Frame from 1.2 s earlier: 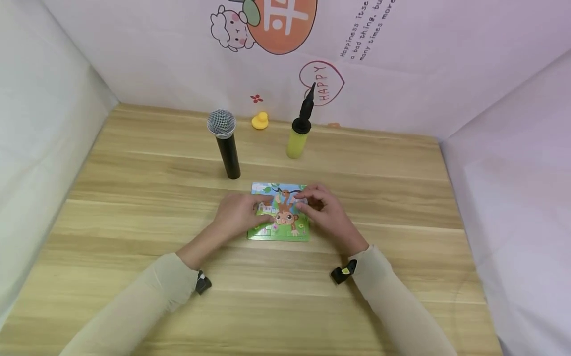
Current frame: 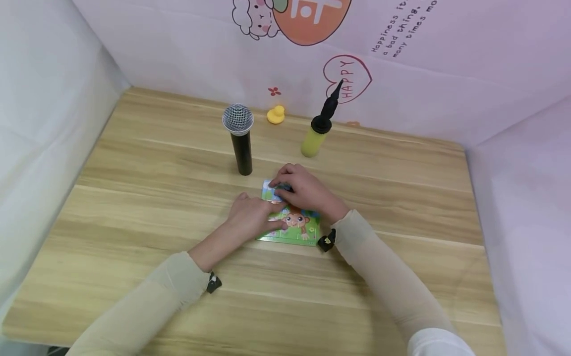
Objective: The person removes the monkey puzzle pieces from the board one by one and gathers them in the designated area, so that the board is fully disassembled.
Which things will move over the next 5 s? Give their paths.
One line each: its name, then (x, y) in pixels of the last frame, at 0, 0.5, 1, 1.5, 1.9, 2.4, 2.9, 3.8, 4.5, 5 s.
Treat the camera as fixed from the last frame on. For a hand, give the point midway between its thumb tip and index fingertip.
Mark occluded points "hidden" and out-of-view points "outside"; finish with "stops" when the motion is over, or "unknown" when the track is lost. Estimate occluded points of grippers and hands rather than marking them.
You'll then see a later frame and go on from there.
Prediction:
puzzle piece with sky and green leaves: (271, 191) (271, 191) (271, 191) (271, 191) (271, 191) (271, 191) (271, 191) (272, 190) (272, 191) (285, 193)
right hand: (278, 190) (277, 190) (278, 186) (278, 184) (283, 186) (282, 188) (281, 186) (277, 186) (280, 185) (297, 189)

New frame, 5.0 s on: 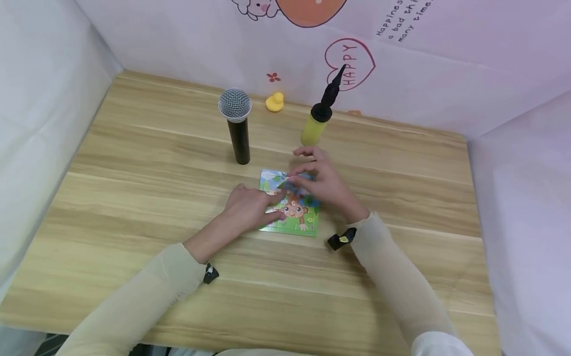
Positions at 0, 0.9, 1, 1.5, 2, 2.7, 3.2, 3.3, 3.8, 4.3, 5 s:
puzzle piece with sky and green leaves: (284, 184) (335, 192) (335, 192) (334, 199) hidden hidden hidden hidden hidden hidden hidden
left hand: (292, 205) (292, 204) (292, 204) (293, 204) (291, 207) (308, 206) (305, 206) stops
right hand: (296, 180) (341, 184) (341, 183) (323, 182) (299, 183) (308, 182) (307, 185) (309, 185) (311, 186) (303, 187) (287, 187)

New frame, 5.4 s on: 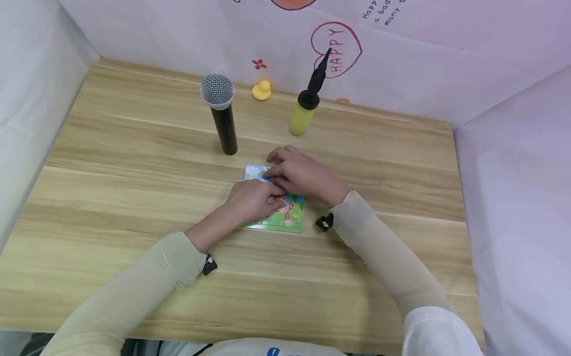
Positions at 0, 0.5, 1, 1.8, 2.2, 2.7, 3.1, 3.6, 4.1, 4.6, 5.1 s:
puzzle piece with branch and monkey tail: (276, 175) (276, 175) (276, 175) (276, 175) (276, 175) (278, 175) (281, 174) (332, 170) (349, 187) stops
right hand: (274, 179) (273, 178) (273, 172) (277, 164) (281, 171) (283, 177) (282, 174) (341, 173) (358, 188) (357, 189) (336, 188)

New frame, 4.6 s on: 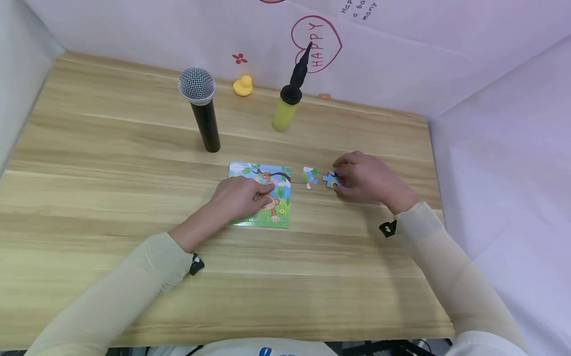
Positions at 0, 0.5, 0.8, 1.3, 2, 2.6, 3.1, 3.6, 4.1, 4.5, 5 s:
puzzle piece with curved branch and cloud: (282, 177) (282, 177) (282, 177) (282, 177) (282, 177) (282, 177) (361, 185) (360, 186) (357, 188) stops
left hand: (279, 193) (279, 193) (279, 196) (264, 206) stops
right hand: (341, 182) (321, 181) (305, 181) (288, 183) (279, 186) (288, 177) (362, 182) (363, 183) (360, 183) (354, 181) (292, 187)

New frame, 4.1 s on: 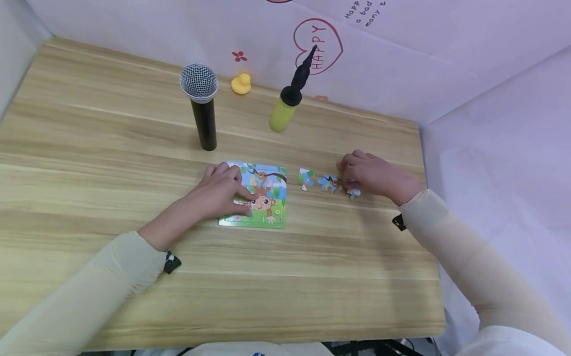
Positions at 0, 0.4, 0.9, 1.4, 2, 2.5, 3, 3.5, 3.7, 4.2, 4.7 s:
green puzzle piece with pale patch: hidden hidden (235, 191) (235, 191) (235, 191) (235, 191) (235, 189) (236, 189) (258, 184) (305, 202) (302, 200)
right hand: (355, 186) (350, 184) (290, 188) (249, 190) (240, 190) (238, 190) (237, 188) (244, 184) (267, 180) (314, 202) (309, 196)

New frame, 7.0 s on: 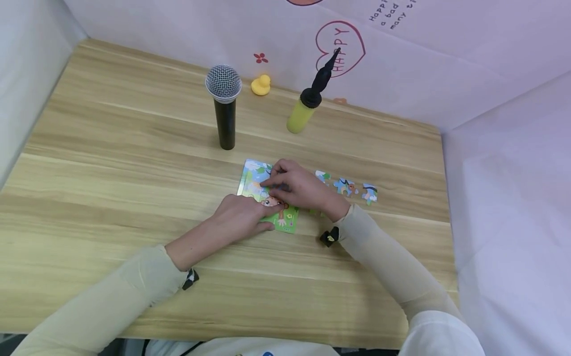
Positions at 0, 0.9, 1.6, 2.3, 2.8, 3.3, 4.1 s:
puzzle piece with monkey face: (269, 194) (269, 194) (271, 194) (332, 208) (342, 214) (342, 213) (344, 217)
right hand: (271, 191) (273, 190) (279, 193) (343, 208) (349, 205) (348, 203) (329, 199)

